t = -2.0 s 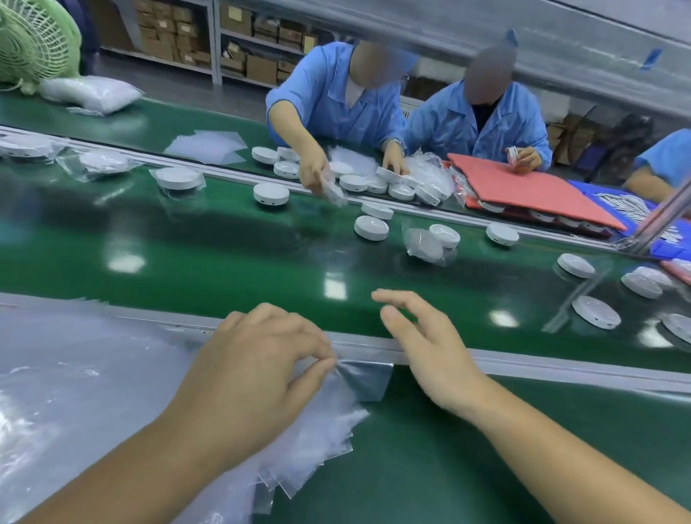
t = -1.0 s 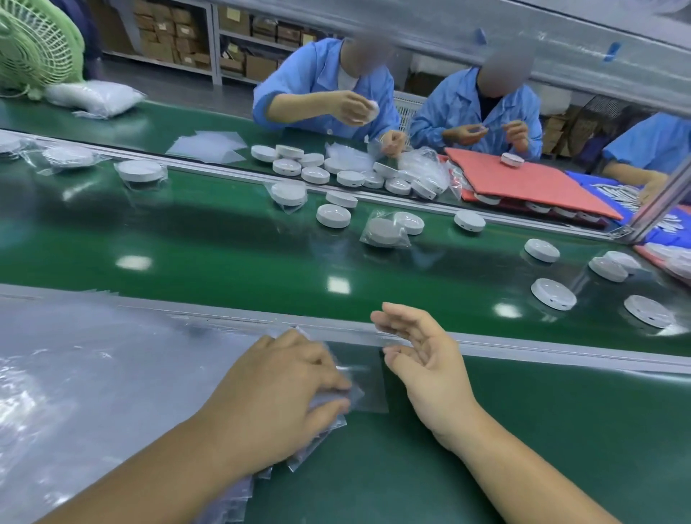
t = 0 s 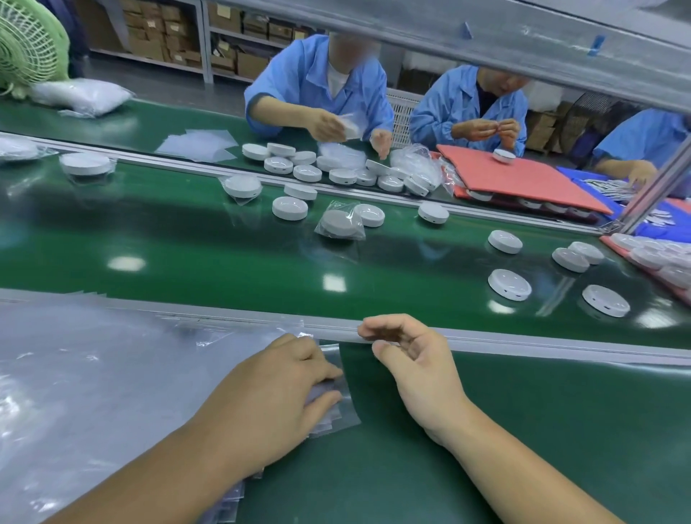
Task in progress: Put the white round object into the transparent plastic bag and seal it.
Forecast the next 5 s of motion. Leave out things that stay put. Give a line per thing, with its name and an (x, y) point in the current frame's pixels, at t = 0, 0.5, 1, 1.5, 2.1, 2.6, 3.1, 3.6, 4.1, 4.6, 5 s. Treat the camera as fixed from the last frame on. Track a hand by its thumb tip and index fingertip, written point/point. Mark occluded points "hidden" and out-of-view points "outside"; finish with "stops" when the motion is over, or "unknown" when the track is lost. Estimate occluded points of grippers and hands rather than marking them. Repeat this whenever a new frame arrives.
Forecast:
white round disc: (510, 284) (487, 280) (387, 293) hidden (298, 338) (361, 240) (347, 197) stops
white round disc: (606, 300) (606, 300) (606, 300) (606, 300) (606, 300) (606, 300) (483, 279) (415, 334) (418, 354) stops
transparent plastic bag: (327, 387) (324, 376) (316, 354) (320, 354) (313, 359) (356, 240) (347, 198) stops
left hand: (347, 389)/(351, 369) (334, 389)/(342, 391) (326, 352)/(336, 353) (355, 380)/(353, 308) (324, 325)/(331, 312) (308, 356)/(308, 353) (340, 386)/(340, 380) (354, 411)/(353, 397) (345, 406)/(359, 390) (358, 408)/(353, 398) (307, 409)/(358, 410)
right hand: (377, 348)/(361, 330) (479, 290)/(489, 272) (416, 305)/(394, 281) (369, 326)/(376, 312) (346, 348)/(339, 325) (395, 225)/(396, 237) (468, 280)/(487, 272) (426, 320)/(403, 308) (425, 340)/(404, 319) (412, 340)/(404, 310) (415, 342)/(403, 315)

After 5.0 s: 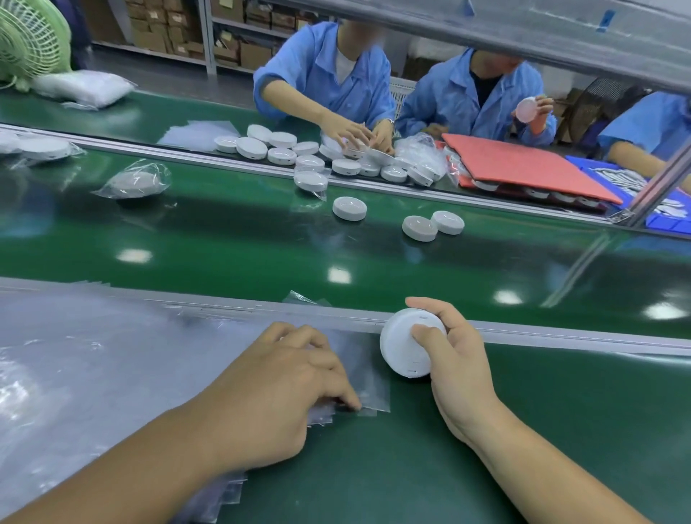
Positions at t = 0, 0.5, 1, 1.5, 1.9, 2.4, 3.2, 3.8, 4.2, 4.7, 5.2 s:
white round disc: (412, 342) (413, 338) (379, 337) (329, 325) hidden (394, 254) (205, 190) stops
transparent plastic bag: hidden (339, 387) (340, 404) (322, 375) (324, 385) (390, 256) (204, 193) stops
left hand: (309, 396)/(359, 398) (350, 370)/(309, 389) (336, 362)/(331, 365) (372, 405)/(368, 332) (338, 329)/(354, 321) (333, 384)/(344, 367) (329, 371)/(310, 346) (340, 393)/(345, 345) (340, 388)/(316, 363) (335, 383)/(320, 392) (339, 385)/(355, 344)
right hand: (416, 331)/(404, 304) (421, 326)/(410, 300) (388, 344)/(377, 320) (375, 356)/(383, 333) (349, 367)/(357, 335) (429, 240)/(433, 243) (346, 394)/(344, 376) (380, 339)/(381, 326) (379, 358)/(364, 338) (373, 362)/(359, 348) (366, 353)/(358, 357)

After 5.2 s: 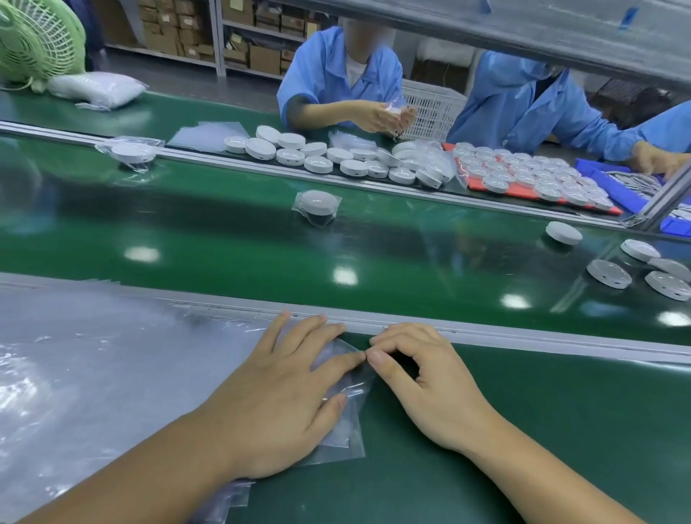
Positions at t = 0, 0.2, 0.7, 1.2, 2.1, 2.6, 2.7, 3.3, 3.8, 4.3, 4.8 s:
left hand: (346, 388)/(363, 347) (345, 386)/(359, 340) (350, 392)/(358, 338) (346, 409)/(347, 349) (350, 410)/(353, 406) (353, 405)/(350, 404) (351, 397)/(348, 402) (354, 397)/(351, 386) (350, 392)/(342, 393) stops
right hand: (374, 356)/(366, 360) (363, 371)/(363, 370) (365, 370)/(361, 361) (355, 379)/(362, 360) (365, 369)/(367, 360) (376, 363)/(373, 352) stops

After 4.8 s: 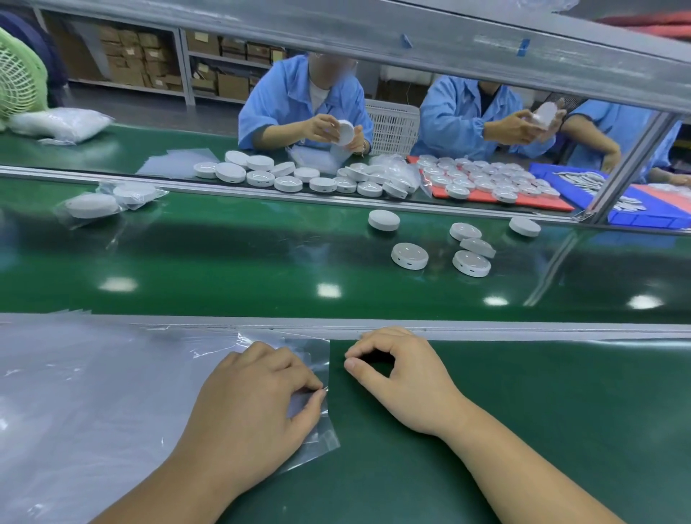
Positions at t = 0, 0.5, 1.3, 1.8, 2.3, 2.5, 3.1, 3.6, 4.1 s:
white round disc: (472, 264) (472, 264) (472, 264) (472, 264) (472, 264) (472, 264) (349, 252) (332, 285) (291, 322)
transparent plastic bag: (296, 370) (296, 370) (296, 370) (296, 370) (296, 370) (297, 370) (285, 356) (276, 354) (290, 348)
left hand: (322, 394)/(316, 397) (321, 394)/(315, 399) (321, 393)/(315, 396) (321, 392)/(314, 397) (321, 391)/(316, 397) (317, 393)/(309, 407) (307, 387)/(304, 398) (300, 366)/(303, 375) (319, 356)/(314, 318)
right hand: (351, 362)/(347, 361) (350, 362)/(345, 358) (348, 363)/(344, 364) (348, 364)/(344, 365) (350, 364)/(346, 362) (349, 365)/(346, 360) (337, 262)/(362, 249) (353, 304)/(339, 282) (332, 353)/(339, 326)

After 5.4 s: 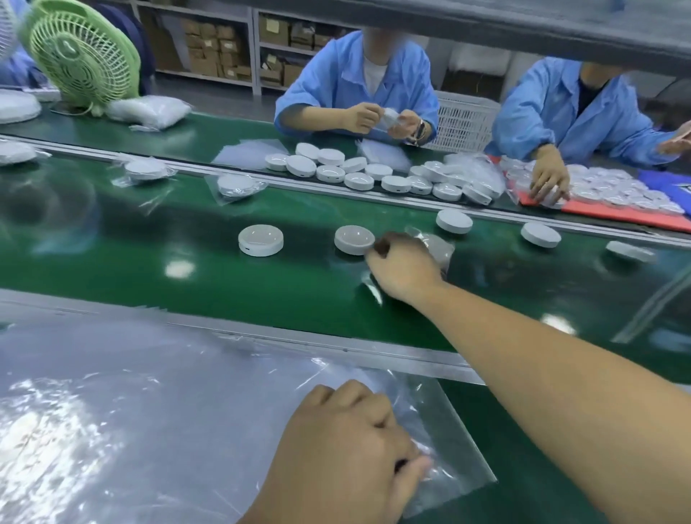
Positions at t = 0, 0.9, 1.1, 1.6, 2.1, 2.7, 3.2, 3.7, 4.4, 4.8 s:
white round disc: (432, 250) (410, 258) (400, 262) stops
white round disc: (354, 240) (384, 275) (465, 353) (499, 375) (470, 401) (472, 400) (489, 388) (497, 384) (469, 444) (427, 449)
transparent plastic bag: (428, 253) (384, 256) stops
transparent plastic bag: hidden hidden hidden hidden hidden (419, 452) (412, 493) (411, 462) (435, 455) (431, 482)
left hand: (431, 485)/(412, 482) (408, 453)/(400, 460) (404, 438)/(399, 447) (401, 462)/(415, 458) (410, 439)/(409, 452) (422, 463)/(430, 406) (425, 494)/(420, 464) (411, 448)/(406, 445) (463, 482)/(466, 391) (434, 456)/(430, 367)
right hand: (371, 247)/(373, 257) (400, 255)/(388, 265) (483, 356)/(479, 331) (516, 373)/(516, 360) (492, 403)/(480, 377) (496, 400)/(487, 375) (517, 387)/(511, 355) (524, 382)/(521, 353) (533, 456)/(517, 416) (465, 455)/(449, 403)

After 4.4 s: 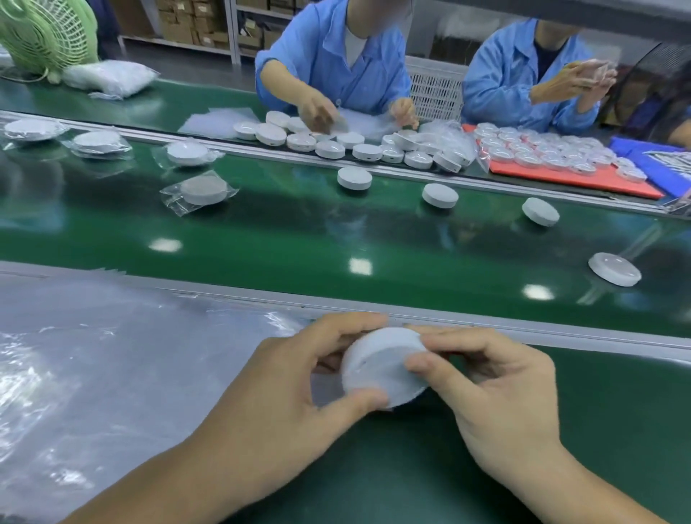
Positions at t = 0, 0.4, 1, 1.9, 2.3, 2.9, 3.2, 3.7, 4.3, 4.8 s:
white round disc: (385, 367) (346, 371) (325, 422) (383, 204) stops
white round disc: (614, 269) (614, 269) (614, 269) (614, 269) (512, 257) (464, 247) (381, 403) hidden hidden (334, 192)
transparent plastic bag: (356, 378) (343, 395) (333, 441) (384, 205) stops
transparent plastic bag: hidden hidden hidden hidden hidden (306, 413) (316, 424) (280, 461) (318, 433) (376, 205)
left hand: (385, 403)/(388, 324) (348, 375)/(348, 300) (325, 366)/(340, 362) (311, 462)/(320, 459) (314, 443)/(318, 427) (303, 425)/(313, 417) (301, 469)/(306, 468) (295, 441)/(301, 412) (289, 367)/(310, 343) (315, 445)/(305, 447)
right hand: (428, 368)/(427, 342) (379, 375)/(369, 333) (353, 410)/(347, 378) (392, 235)/(385, 242) (491, 269)/(506, 248) (472, 251)/(479, 239) (414, 377)/(394, 333) (364, 410)/(345, 391) (315, 352)/(323, 354) (358, 221)/(356, 226)

